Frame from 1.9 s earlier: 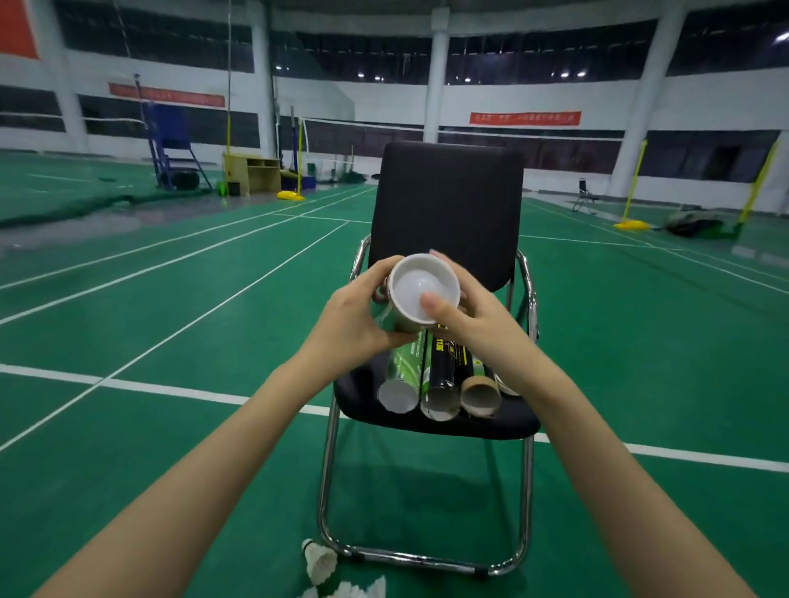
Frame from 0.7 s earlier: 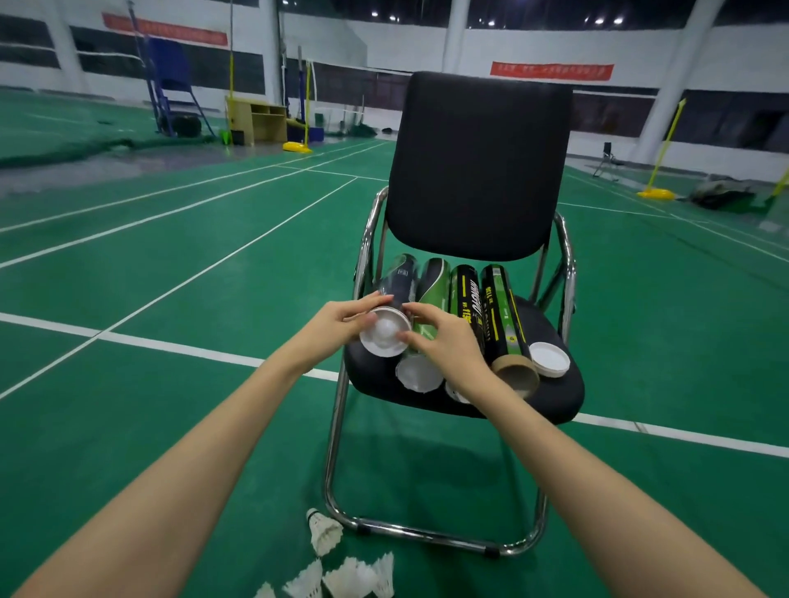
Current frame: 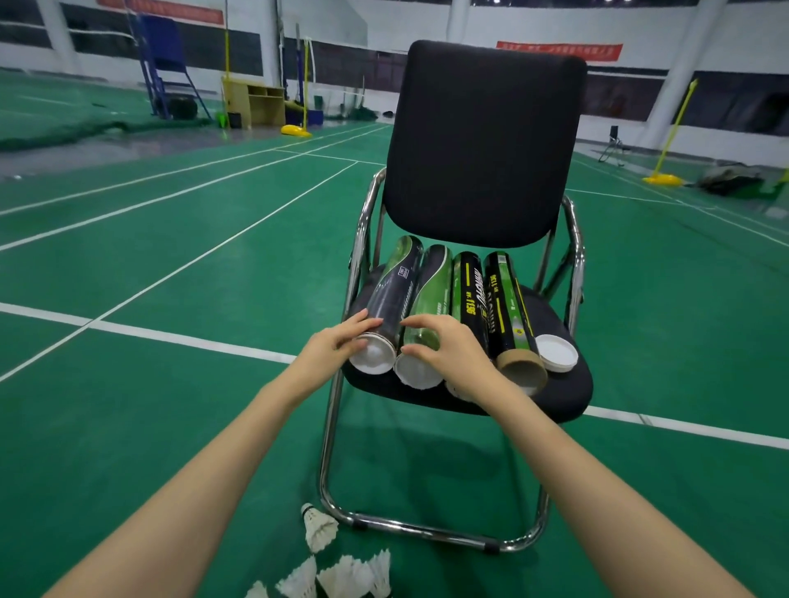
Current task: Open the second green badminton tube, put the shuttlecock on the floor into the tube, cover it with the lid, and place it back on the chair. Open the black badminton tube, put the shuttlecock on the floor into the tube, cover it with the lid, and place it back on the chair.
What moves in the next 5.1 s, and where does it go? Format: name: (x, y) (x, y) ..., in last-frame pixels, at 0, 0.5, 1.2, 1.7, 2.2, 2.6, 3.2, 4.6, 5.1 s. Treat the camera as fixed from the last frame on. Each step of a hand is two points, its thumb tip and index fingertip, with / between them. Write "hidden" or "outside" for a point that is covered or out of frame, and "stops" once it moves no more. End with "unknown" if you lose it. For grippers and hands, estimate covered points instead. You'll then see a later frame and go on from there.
dark grey and green tube with white lid: (390, 300) (410, 303) stops
black Hangyu shuttlecock tube: (470, 308) (472, 320) (496, 326) (553, 337) (632, 321) (744, 308) (685, 342) (344, 578) (290, 597)
left hand: (370, 341)/(384, 316) (434, 364)/(431, 326) (484, 385)/(487, 300) (550, 369)/(549, 287) (623, 363)/(618, 252) (752, 362)/(752, 220) (771, 385)/outside outside/(419, 523) outside/(367, 555)
right hand: (402, 346)/(400, 320) (475, 372)/(472, 340) (509, 341)/(508, 321) (547, 398)/(573, 298) (615, 374)/(675, 285) outside outside (446, 586)/(444, 534) (406, 565)/(400, 542)

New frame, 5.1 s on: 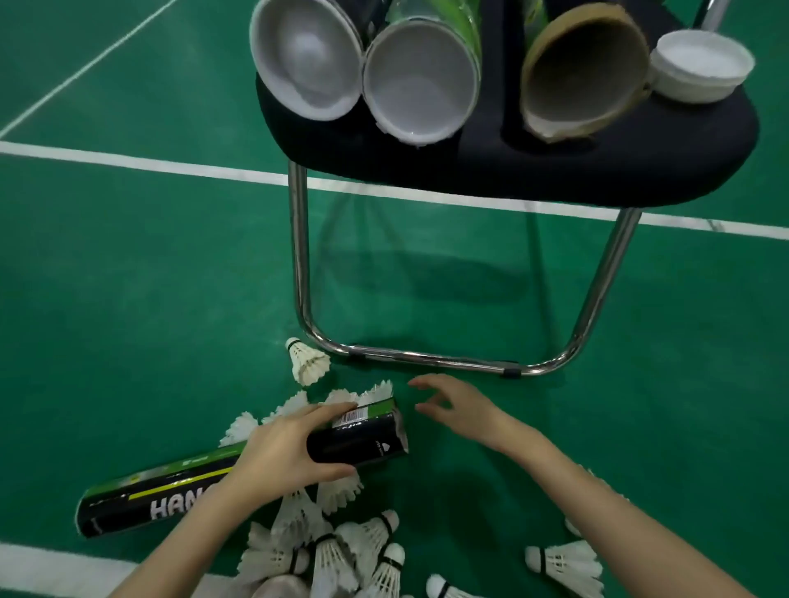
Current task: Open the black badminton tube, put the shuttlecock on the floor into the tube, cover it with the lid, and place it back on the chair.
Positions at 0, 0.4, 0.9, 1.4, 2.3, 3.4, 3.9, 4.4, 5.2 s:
black Hangyu shuttlecock tube: (247, 469) (232, 489) (242, 494) (255, 487) (232, 507) (297, 483) (318, 485) (329, 482) (326, 483)
white feather shuttlecock: (376, 395) (380, 404) (424, 397) (409, 421) hidden hidden hidden hidden hidden
white feather shuttlecock: hidden hidden hidden (393, 477) (396, 460) hidden hidden hidden hidden
white feather shuttlecock: (586, 503) (586, 503) (586, 503) (586, 503) (586, 503) (586, 503) (597, 529) (526, 432) hidden
left hand: (361, 470)/(363, 401) (342, 474)/(342, 406) (356, 471)/(350, 404) (374, 472)/(365, 405) (352, 483)/(340, 415) (414, 482)/(404, 409) (431, 493)/(427, 416) (445, 494)/(433, 421) (441, 499)/(433, 423)
right hand: (415, 403)/(407, 379) (390, 410)/(380, 380) (436, 405)/(442, 405) (393, 446)/(388, 440) (400, 461)/(398, 461) (468, 450)/(463, 439) (599, 496)/(599, 472) (529, 428)/(543, 430) (457, 471)/(451, 458)

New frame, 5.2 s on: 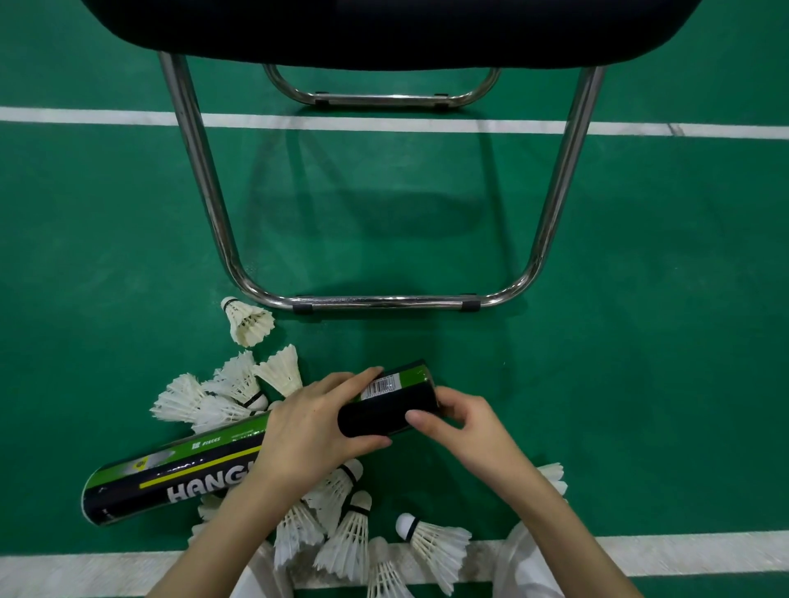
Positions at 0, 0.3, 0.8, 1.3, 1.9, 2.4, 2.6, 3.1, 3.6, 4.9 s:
black Hangyu shuttlecock tube: (261, 444) (256, 448) (257, 449) (258, 449) (255, 442) (249, 447) (245, 453) (241, 466) (236, 460) (175, 491)
white feather shuttlecock: (551, 478) (551, 478) (546, 480) (500, 413) (423, 375) hidden hidden hidden hidden hidden
white feather shuttlecock: (435, 544) (435, 544) (435, 544) (435, 544) (435, 544) (435, 544) (435, 544) (436, 514) (463, 387) hidden
left hand: (392, 441)/(380, 365) (389, 445)/(376, 370) (390, 445)/(379, 375) (389, 457)/(379, 380) (383, 444)/(372, 370) (378, 451)/(367, 376) (377, 458)/(367, 382) (378, 468)/(366, 387) (368, 450)/(354, 374) (313, 463)/(294, 384)
right hand: (405, 411)/(398, 398) (517, 424)/(520, 416) (541, 484)/(568, 457) (501, 429)/(526, 389) (409, 408)/(405, 391) (431, 415)/(421, 406) (454, 461)/(442, 454) (442, 524)/(437, 505) (480, 393)/(490, 376) (363, 481)/(339, 481)

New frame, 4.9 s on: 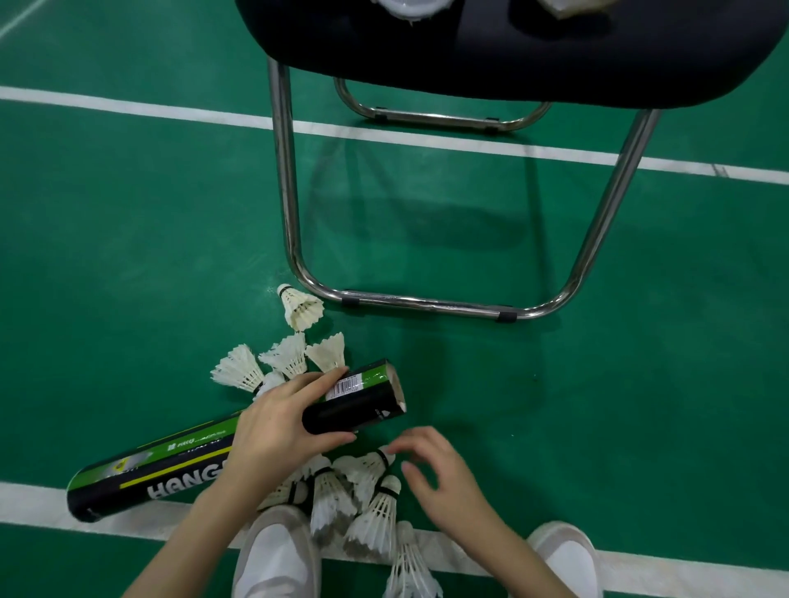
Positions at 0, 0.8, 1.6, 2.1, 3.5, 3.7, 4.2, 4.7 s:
black Hangyu shuttlecock tube: (239, 443) (226, 449) (247, 440) (244, 420) (193, 422) (196, 422) (207, 411) (184, 439)
white feather shuttlecock: (365, 471) (420, 427) (406, 374) hidden hidden hidden hidden hidden
cream feather shuttlecock: (327, 353) (327, 353) (327, 353) (327, 353) (344, 332) (337, 328) hidden hidden
left hand: (358, 436)/(345, 364) (348, 437)/(334, 370) (368, 437)/(357, 370) (360, 421)/(350, 350) (309, 395)/(289, 333) (315, 395)/(293, 332) (326, 388)/(304, 323) (307, 405)/(284, 343)
right hand: (400, 460)/(380, 456) (433, 444)/(428, 426) (397, 397)/(390, 390) (366, 389)/(356, 381) (346, 334)/(347, 327) (340, 339)/(333, 342) (330, 353)/(316, 349) (354, 421)/(344, 408)

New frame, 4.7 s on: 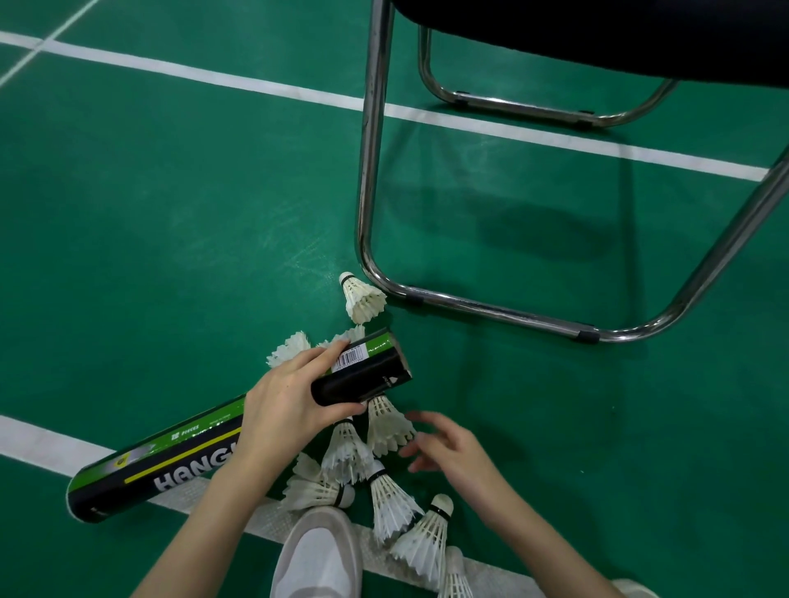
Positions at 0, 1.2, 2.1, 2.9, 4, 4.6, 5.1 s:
black Hangyu shuttlecock tube: (242, 427) (292, 430) (270, 415) (227, 436) (282, 417) (252, 426) (254, 433)
white feather shuttlecock: (387, 425) (457, 368) hidden hidden hidden hidden hidden
white feather shuttlecock: (346, 335) (346, 335) (346, 335) (397, 347) hidden hidden hidden
white feather shuttlecock: (391, 503) (391, 503) (391, 503) (391, 503) (391, 503) (391, 503) (433, 448)
left hand: (367, 408)/(348, 337) (418, 425)/(405, 352) (391, 415)/(379, 342) (350, 433)/(343, 358) (404, 424)/(393, 353) (378, 415)/(360, 346) (381, 426)/(368, 355)
right hand: (413, 431)/(402, 414) (448, 385)/(458, 364) (441, 375)/(432, 364) (401, 354)/(409, 358) (405, 401)/(394, 380) (423, 497)/(413, 496) (457, 446)/(447, 433)

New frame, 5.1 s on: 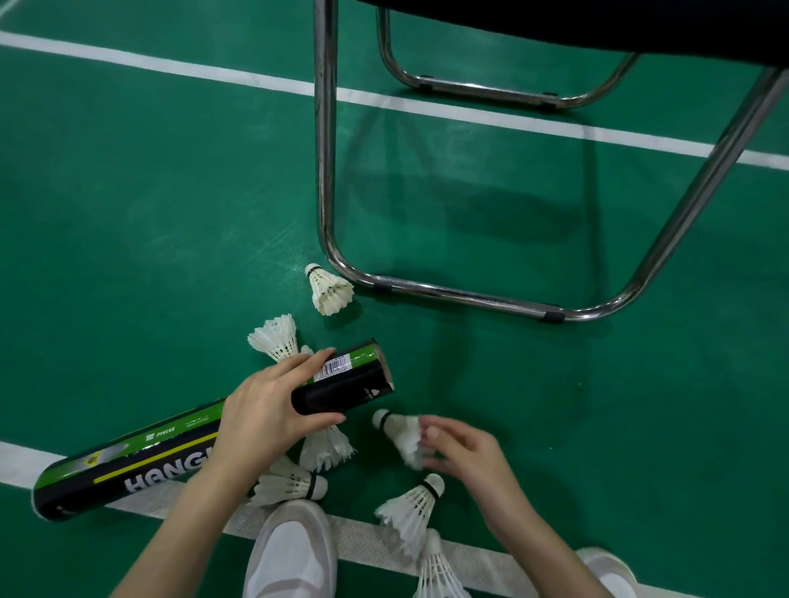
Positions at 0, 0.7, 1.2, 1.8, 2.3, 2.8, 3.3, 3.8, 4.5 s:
black Hangyu shuttlecock tube: (215, 432) (233, 433) (244, 432) (273, 410) (281, 409) (292, 396) (266, 317) (288, 180) hidden
white feather shuttlecock: (403, 435) (495, 385) (489, 395) (443, 356) (452, 364) hidden hidden hidden hidden
left hand: (348, 417)/(333, 347) (365, 430)/(353, 358) (377, 429)/(365, 356) (399, 414)/(390, 341) (405, 422)/(397, 347) (413, 413)/(407, 335) (461, 346)/(455, 217) (649, 220)/outside unknown
right hand: (426, 432)/(416, 420) (488, 407)/(486, 406) (499, 400)/(497, 391) (423, 391)/(417, 369) (417, 401)/(415, 388) (438, 390)/(436, 366) (506, 302)/(469, 291) unknown

